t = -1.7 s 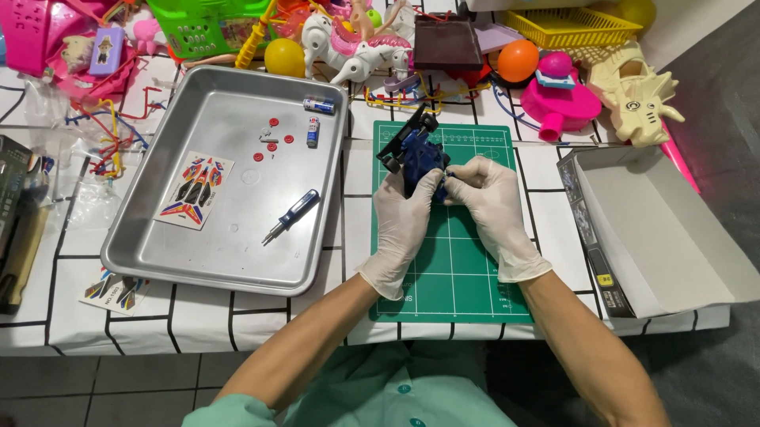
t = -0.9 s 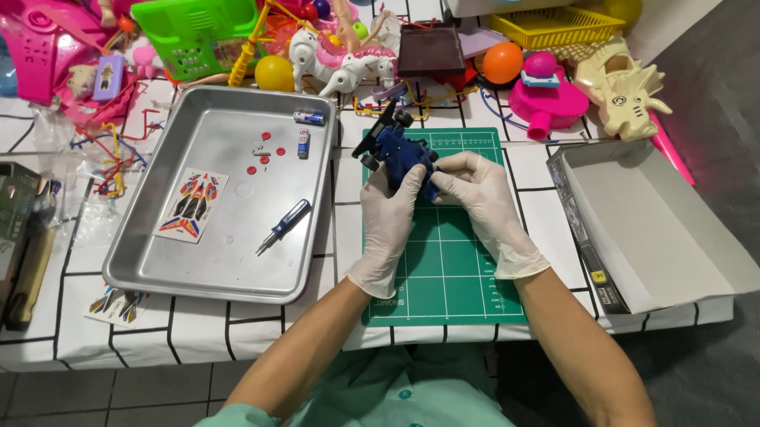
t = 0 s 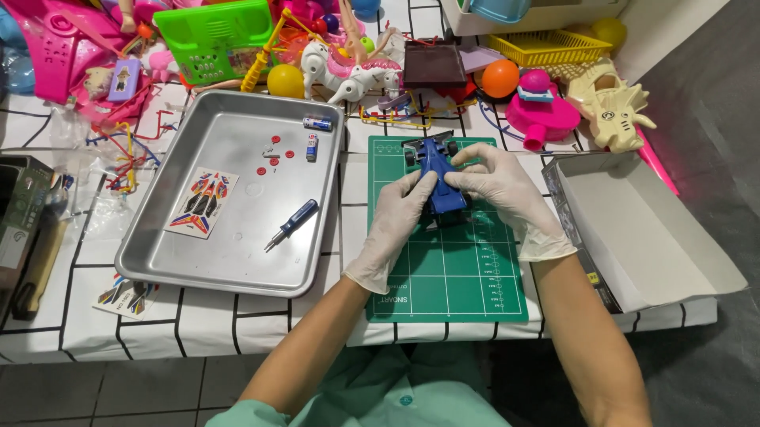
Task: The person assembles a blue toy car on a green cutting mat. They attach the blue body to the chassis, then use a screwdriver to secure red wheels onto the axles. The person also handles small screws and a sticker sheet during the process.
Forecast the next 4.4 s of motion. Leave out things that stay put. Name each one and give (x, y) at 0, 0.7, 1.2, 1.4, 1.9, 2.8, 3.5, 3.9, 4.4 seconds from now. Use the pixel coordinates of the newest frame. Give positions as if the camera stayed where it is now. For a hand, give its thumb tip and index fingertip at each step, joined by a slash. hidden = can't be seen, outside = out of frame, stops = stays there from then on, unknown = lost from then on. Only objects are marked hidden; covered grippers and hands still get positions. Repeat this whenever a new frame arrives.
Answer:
blue toy car: (437, 178) (437, 195) stops
small red wheel: (260, 171) hidden hidden hidden (424, 237) stops
left hand: (448, 171)/(441, 170) (265, 172)/(268, 155) (264, 169)/(267, 161) (340, 181)/(352, 161) (423, 239)/(432, 229) (423, 243)/(432, 234) (421, 241)/(431, 231) (420, 243)/(428, 225) (271, 159)/(269, 154)
right hand: (445, 178)/(455, 163) (443, 191)/(451, 182) (448, 188)/(449, 182) (460, 175)/(458, 166) (471, 177)/(467, 169) stops

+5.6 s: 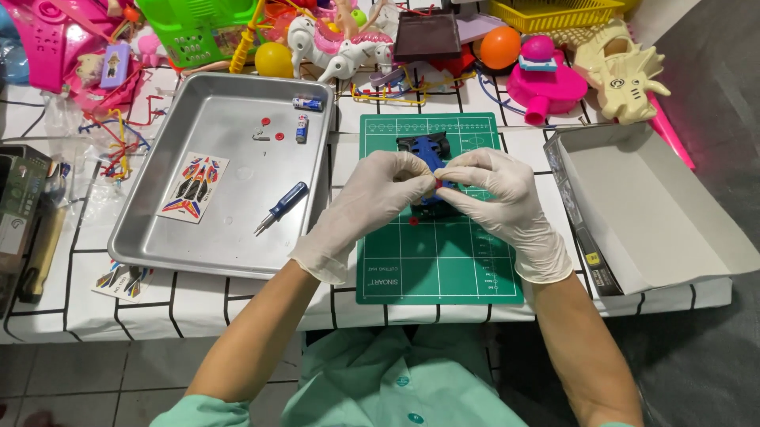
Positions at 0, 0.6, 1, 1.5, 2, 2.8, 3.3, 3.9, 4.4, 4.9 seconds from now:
small red wheel: (438, 184) (465, 210) stops
small red wheel: (266, 121) (266, 121) (266, 121) (266, 121) (320, 127) (429, 139) (446, 131) stops
left hand: (437, 183)/(436, 188) (296, 108)/(299, 106) (264, 101)/(267, 103) (266, 105)/(272, 102) (267, 120)/(271, 113) (421, 144)/(430, 118) (271, 117)/(277, 103) (274, 125)/(279, 114) (269, 125)/(271, 115) (274, 128)/(279, 123)
right hand: (437, 185)/(440, 176) (465, 217)/(465, 206) (465, 218)/(463, 207) (467, 225)/(467, 204) (473, 211)/(474, 198) (427, 146)/(428, 135) (449, 139)/(441, 124) stops

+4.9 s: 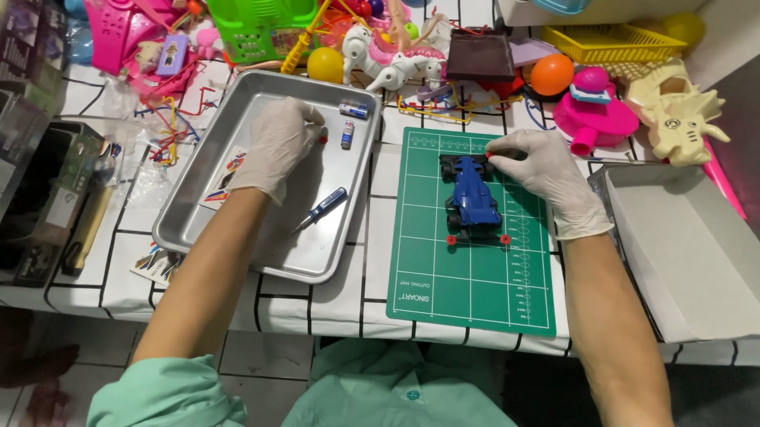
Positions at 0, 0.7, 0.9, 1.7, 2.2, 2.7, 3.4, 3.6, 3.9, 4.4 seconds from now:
small red wheel: (323, 140) hidden hidden (451, 149) (447, 149) (443, 149) stops
left hand: (316, 130)/(321, 125) (324, 142)/(327, 136) (324, 139)/(328, 131) (447, 150)/(454, 139) (438, 146)/(445, 135) (436, 149)/(445, 138) (435, 154)/(445, 147) (434, 154)/(444, 149) (434, 153)/(443, 147) (435, 150)/(443, 142)

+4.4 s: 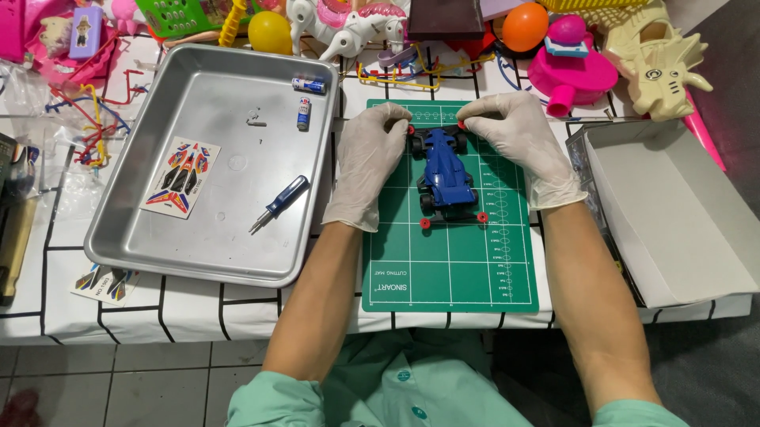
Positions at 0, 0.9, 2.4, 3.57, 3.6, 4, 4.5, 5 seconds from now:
left hand: (403, 125)/(412, 115) (433, 132)/(435, 118) (440, 133)/(434, 121) (444, 137)/(438, 122) (444, 138)/(438, 122) (447, 141)/(442, 124) stops
right hand: (465, 124)/(455, 112) (461, 131)/(453, 115) (463, 127)/(455, 112) (464, 129)/(454, 116) (464, 129)/(454, 117) (466, 133)/(459, 130) (468, 129)/(464, 131) (476, 129)/(468, 133)

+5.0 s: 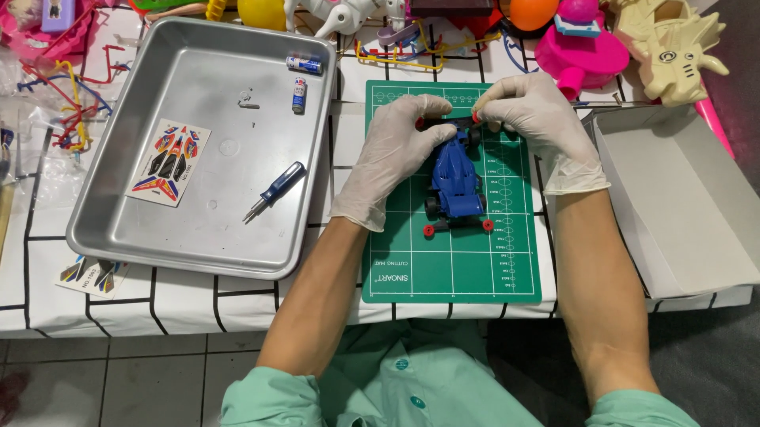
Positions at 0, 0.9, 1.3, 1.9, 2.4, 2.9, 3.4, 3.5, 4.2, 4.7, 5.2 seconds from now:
right hand: (483, 115)/(474, 119) (477, 124)/(469, 110) (479, 118)/(468, 109) (476, 125)/(471, 109) (480, 122)/(482, 104) (473, 131)/(471, 107) (474, 134)/(470, 111) (474, 135)/(469, 111) (474, 136)/(474, 110) (473, 137)/(471, 113) (471, 139)/(466, 117)

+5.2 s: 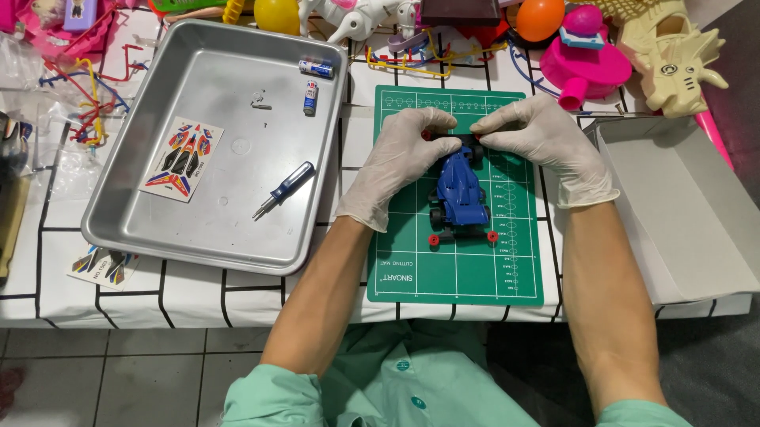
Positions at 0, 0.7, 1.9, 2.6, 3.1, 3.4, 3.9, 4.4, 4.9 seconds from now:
blue-handled screwdriver: (285, 191) (285, 191) (285, 191) (285, 191) (285, 191) (285, 191) (293, 188) (295, 161) (472, 171)
left hand: (460, 145)/(455, 121) (462, 145)/(455, 118) (486, 105)/(492, 70) (260, 125)/(259, 115) (264, 129)/(257, 120) (280, 154)/(279, 142) (292, 201)/(295, 190) (300, 176)/(301, 165) (479, 187)/(488, 186)
right hand: (477, 144)/(472, 123) (483, 149)/(473, 121) (518, 107)/(509, 90) (525, 107)/(516, 91) (524, 106)/(517, 91) (526, 105)/(520, 92) (525, 110)/(519, 99) (516, 114)/(509, 95) (471, 186)/(457, 146)

